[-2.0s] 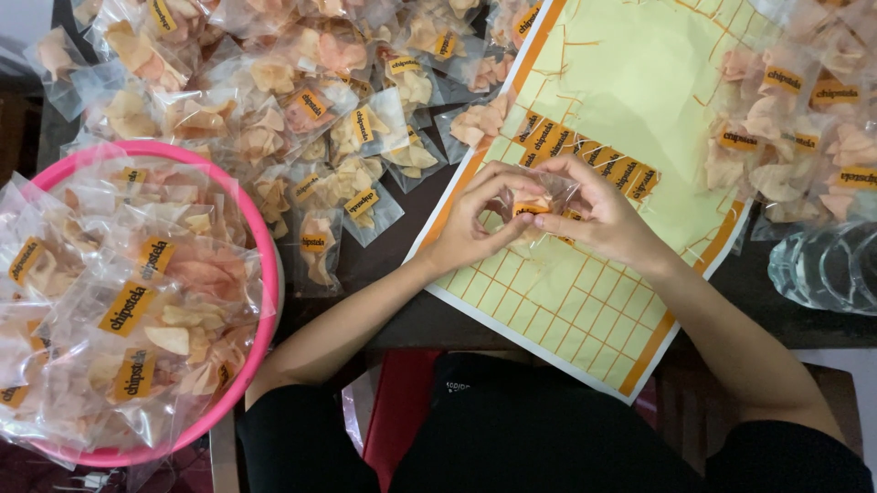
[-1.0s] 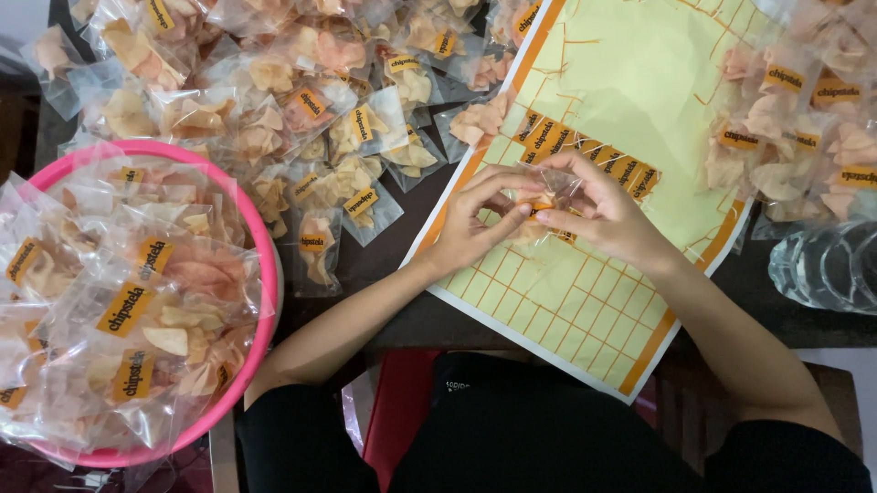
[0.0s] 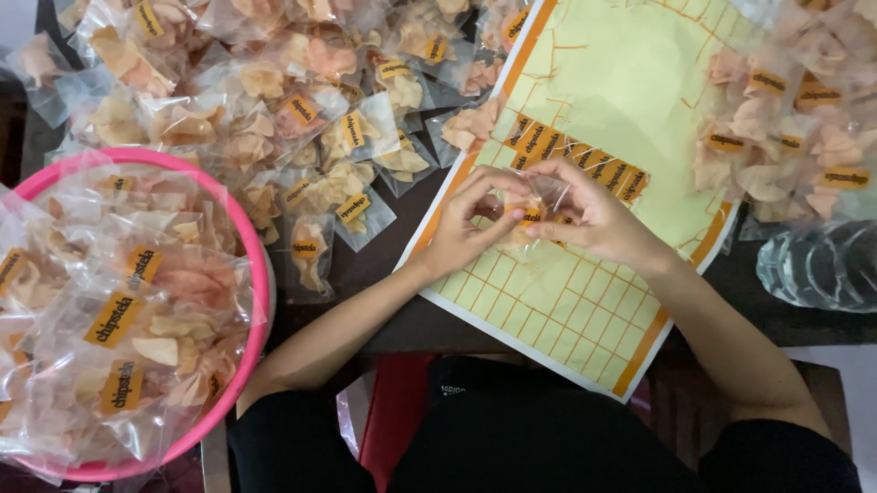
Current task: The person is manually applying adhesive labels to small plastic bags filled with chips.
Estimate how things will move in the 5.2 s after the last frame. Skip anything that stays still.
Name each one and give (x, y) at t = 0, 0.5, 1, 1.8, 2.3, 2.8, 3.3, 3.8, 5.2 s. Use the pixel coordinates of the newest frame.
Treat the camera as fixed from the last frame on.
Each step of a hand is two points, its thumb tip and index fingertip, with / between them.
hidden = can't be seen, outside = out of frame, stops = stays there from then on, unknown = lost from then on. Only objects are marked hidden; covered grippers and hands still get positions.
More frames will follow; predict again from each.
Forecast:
left hand: (529, 208)/(530, 186) (528, 205)/(528, 188) (522, 200)/(526, 189) (527, 202)/(525, 194) (535, 215)/(532, 187) (537, 223)/(532, 190) (525, 206)/(532, 192) (513, 198)/(523, 187) (517, 200)/(518, 190)
right hand: (528, 234)/(521, 180) (528, 229)/(518, 179) (526, 225)/(512, 182) (521, 240)/(514, 182) (534, 223)/(526, 181) (539, 202)/(528, 179) (541, 203)/(523, 183) (533, 216)/(518, 184) (532, 209)/(507, 181)

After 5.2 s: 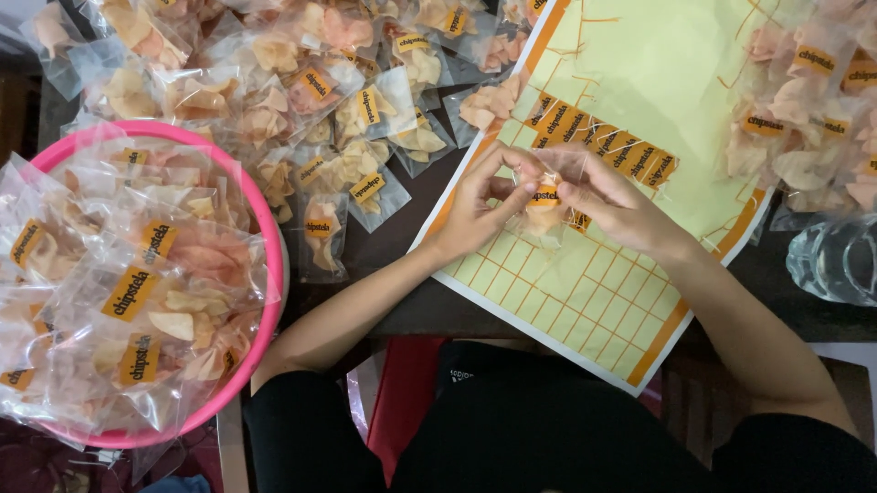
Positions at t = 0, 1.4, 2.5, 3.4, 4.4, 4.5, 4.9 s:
left hand: (538, 181)/(540, 170) (551, 198)/(536, 168) (549, 196)/(532, 190) (538, 183)/(527, 188) (545, 199)/(536, 168) (548, 201)/(536, 169) (542, 186)/(536, 165)
right hand: (555, 191)/(529, 160) (550, 202)/(529, 166) (537, 217)/(528, 167) (552, 203)/(530, 169) (554, 187)/(531, 161) (554, 185)/(531, 157) (560, 173)/(533, 153)

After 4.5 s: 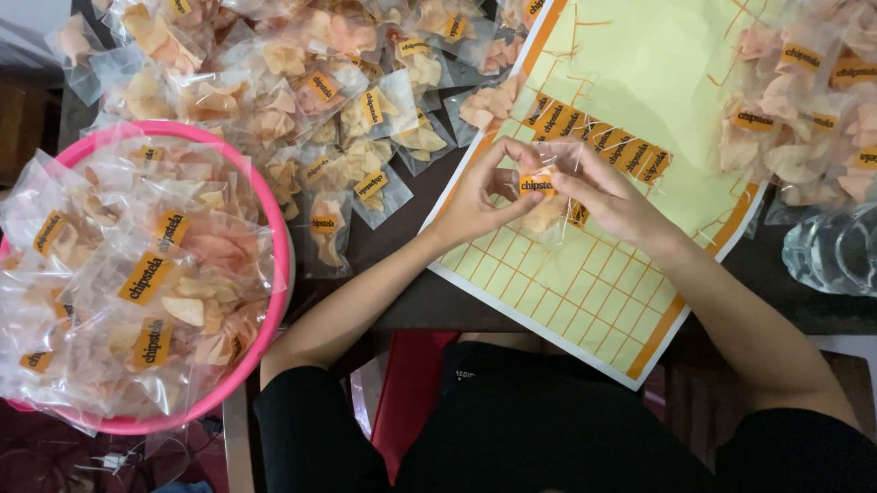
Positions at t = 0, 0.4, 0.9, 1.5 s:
small clear bag of chips with orange label: (543, 192) (544, 189) (538, 191) (559, 141)
left hand: (546, 193)/(535, 163) (541, 179)/(535, 160) (538, 172)/(535, 161) (545, 187)/(530, 113)
right hand: (552, 177)/(529, 152) (558, 166)/(531, 147) (542, 198)/(532, 143) (561, 168)/(579, 95)

